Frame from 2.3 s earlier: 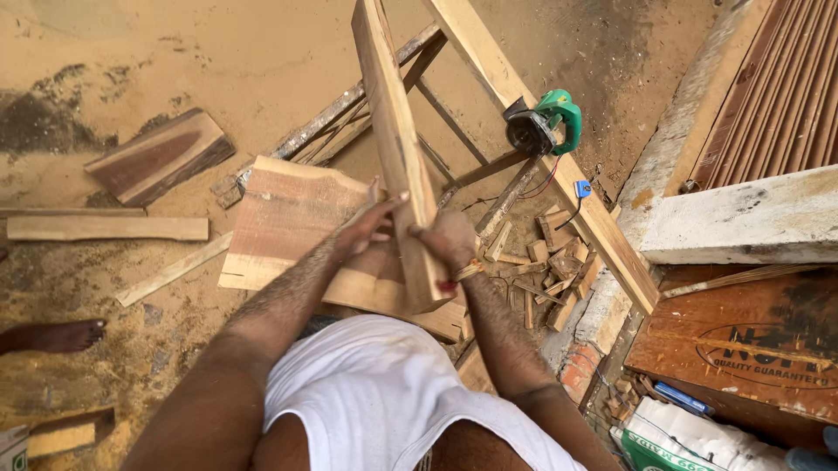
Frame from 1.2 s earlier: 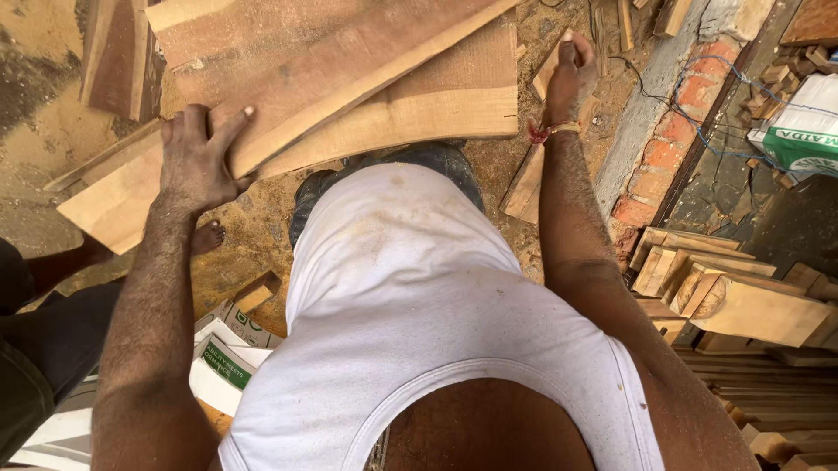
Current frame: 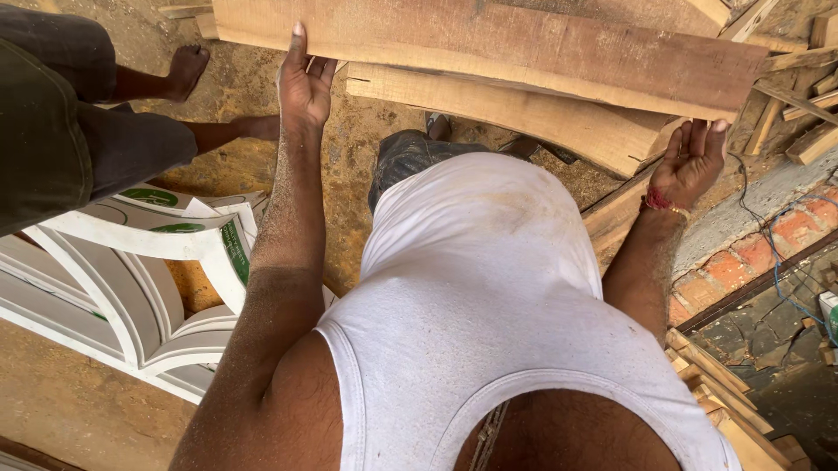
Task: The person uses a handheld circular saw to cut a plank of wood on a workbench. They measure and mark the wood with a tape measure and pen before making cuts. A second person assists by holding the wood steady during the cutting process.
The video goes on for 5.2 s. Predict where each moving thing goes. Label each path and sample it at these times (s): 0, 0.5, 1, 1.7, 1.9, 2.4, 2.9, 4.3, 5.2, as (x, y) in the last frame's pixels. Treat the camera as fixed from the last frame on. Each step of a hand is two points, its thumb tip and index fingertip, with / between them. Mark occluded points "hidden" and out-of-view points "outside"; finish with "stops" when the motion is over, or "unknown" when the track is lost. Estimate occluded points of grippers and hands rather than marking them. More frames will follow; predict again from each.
long narrow wooden plank: (484, 42) (486, 63) (481, 69) (446, 51) (452, 56) (452, 54) (490, 65) (454, 53) (465, 50)
left hand: (296, 36)/(311, 30) (322, 51)/(303, 65) (318, 56)/(303, 59) (319, 35)/(276, 45) (320, 37)/(280, 43) (315, 36)/(281, 31) (342, 49)/(303, 49) (325, 35)/(297, 30) (327, 22)/(293, 12)
right hand: (727, 125)/(714, 120) (694, 151)/(683, 153) (678, 150)/(667, 147) (663, 158)/(658, 161) (664, 156)/(659, 161) (669, 146)/(668, 137) (688, 156)/(677, 166) (678, 150)/(675, 140) (675, 154)/(672, 149)

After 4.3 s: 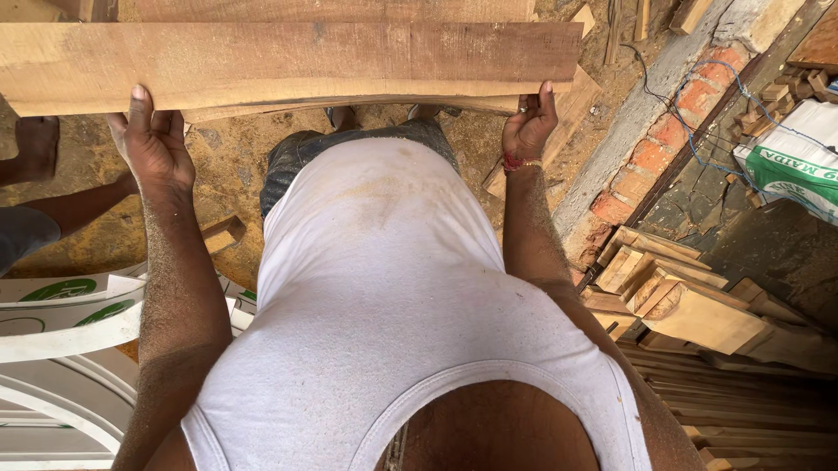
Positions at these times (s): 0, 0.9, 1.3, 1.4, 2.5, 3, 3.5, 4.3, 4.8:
long narrow wooden plank: (291, 63) (299, 56) (296, 59) (296, 57) (312, 55) (330, 59) (331, 75) (272, 73) (275, 72)
blue pen: hidden hidden hidden hidden hidden hidden (409, 170) (254, 68) (276, 66)
left hand: (138, 91)/(115, 90) (130, 78)/(99, 74) (130, 80)/(100, 78) (129, 83)/(100, 81) (158, 89)/(122, 103) (176, 97)/(149, 93) (174, 105)/(141, 96) (187, 105)/(186, 100) (188, 107)/(186, 102)
right hand: (550, 86)/(546, 76) (548, 90)/(546, 85) (549, 89)/(546, 83) (549, 89)/(546, 83) (625, 106)/(588, 109) unknown

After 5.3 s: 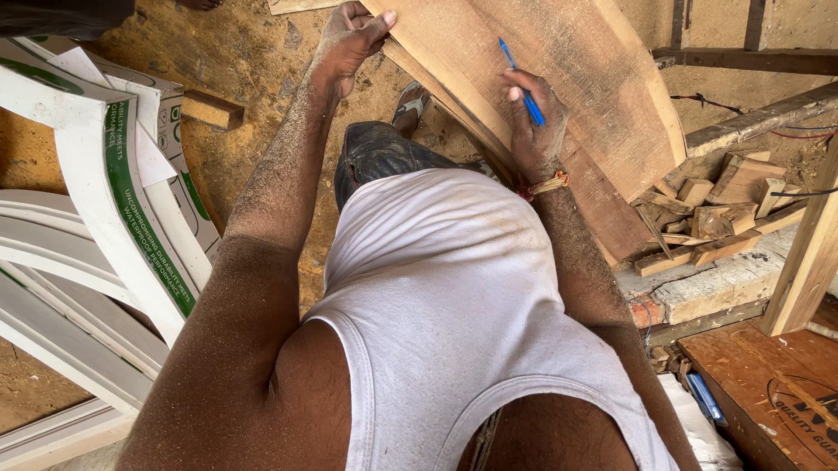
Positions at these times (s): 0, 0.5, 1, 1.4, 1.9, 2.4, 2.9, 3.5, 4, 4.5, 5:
long narrow wooden plank: (471, 63) (478, 65) (489, 66) (488, 70) (604, 110) (553, 90) (555, 92) (547, 104) (578, 144) (577, 148) (534, 126)
blue pen: (522, 85) (499, 96) (469, 119) (450, 122) (454, 81) (452, 86) (452, 93) (508, 159) (609, 282) (559, 230) (434, 105)
left hand: (392, 25)/(377, 9) (389, 31)/(377, 15) (383, 35)/(373, 18) (380, 41)/(373, 20) outside outside (408, 18)/outside (407, 29)/(366, 1) (404, 29)/(387, 3) (398, 28)/(380, 2) (393, 36)/(387, 17)
right hand: (513, 89)/(506, 75) (492, 103)/(482, 92) (461, 122)/(459, 112) (442, 126)/(438, 112) (448, 94)/(448, 69) (452, 105)/(447, 76) (455, 114)/(446, 84) (506, 173)/(501, 152) (606, 287)/(604, 274) (555, 245)/(551, 227) (441, 128)/(433, 100)

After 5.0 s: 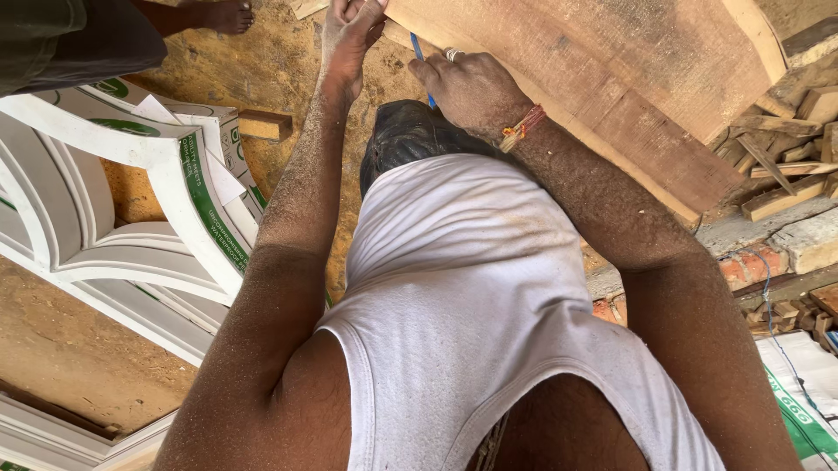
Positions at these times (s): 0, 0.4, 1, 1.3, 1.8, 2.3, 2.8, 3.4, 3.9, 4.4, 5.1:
long narrow wooden plank: (524, 59) (532, 64) (515, 66) (504, 35) (585, 15) outside stops
blue pen: (423, 68) (526, 137) (677, 233) (761, 172) (687, 123) (811, 127) hidden hidden hidden hidden hidden
green handheld circular saw: hidden hidden hidden hidden hidden hidden hidden outside outside outside (557, 130)
left hand: (378, 11)/outside (380, 17)/(380, 5) outside (398, 15)/(344, 6) outside unknown
right hand: (435, 91)/(422, 63) (534, 147)/(523, 127) (669, 238)/(670, 228) (728, 170)/(744, 155) (668, 115)/(668, 104) (817, 105)/(827, 98) outside outside outside outside (551, 131)/(548, 121)

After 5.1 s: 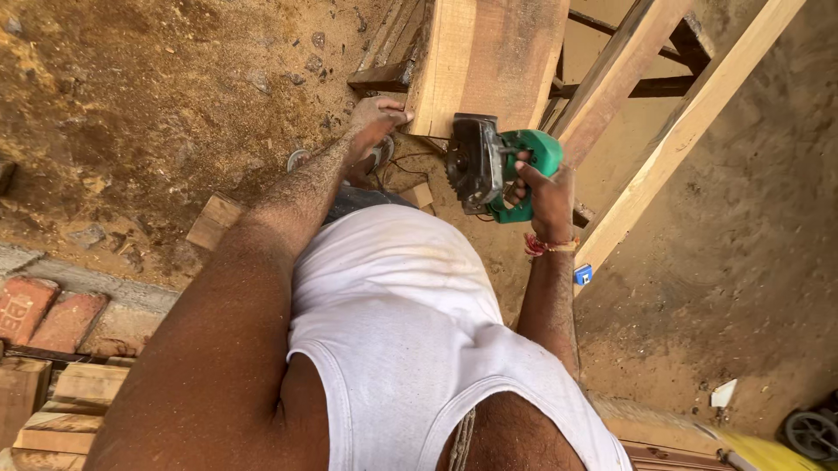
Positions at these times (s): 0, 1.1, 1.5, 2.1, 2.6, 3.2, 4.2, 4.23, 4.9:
green handheld circular saw: (500, 167) (486, 133) (499, 117) (507, 109) (514, 103) (521, 95) (523, 88) stops
left hand: (412, 118)/(403, 109) (431, 116)/(425, 94) (445, 101)/(434, 84) (453, 107)/(440, 93) (457, 113)/(445, 97) (462, 117)/(447, 98) (457, 135)/(447, 119) (457, 137)/(447, 120) (458, 153)/(450, 126)
right hand: (520, 164)/(522, 158) (500, 129)/(502, 130) (510, 132)/(513, 132) (521, 122)/(522, 124) (528, 114)/(530, 116) (536, 105)/(537, 107) (537, 93)/(539, 93) (537, 94)/(539, 94) (544, 93)/(545, 92)

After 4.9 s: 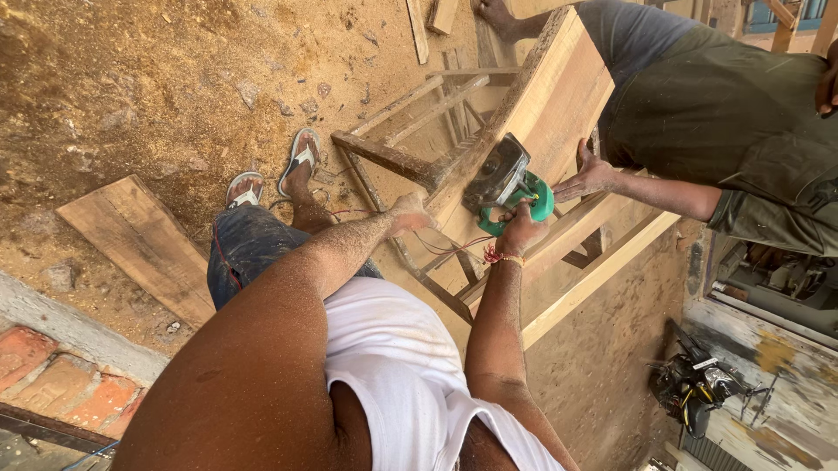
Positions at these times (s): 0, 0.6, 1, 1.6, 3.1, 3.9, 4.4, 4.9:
green handheld circular saw: (507, 186) (514, 178) (519, 165) (525, 157) (546, 126) (548, 107) (518, 117) (462, 63)
thin wooden offcut strip: hidden hidden hidden hidden hidden (399, 166) (169, 188) (170, 187)
left hand: (438, 222)/(429, 194) (430, 233)/(423, 206) (427, 242)/(420, 217) (422, 250)/(417, 225) (413, 283)/(408, 259) (332, 279)/(336, 260) (162, 297)/(157, 295) (165, 313)/(158, 296)
right hand: (524, 198)/(525, 198) (532, 188)/(533, 191) (541, 174)/(546, 173) (544, 167)/(546, 167) (563, 137)/(565, 137) (565, 113)/(563, 113) (555, 99)/(557, 101) (507, 49)/(522, 58)

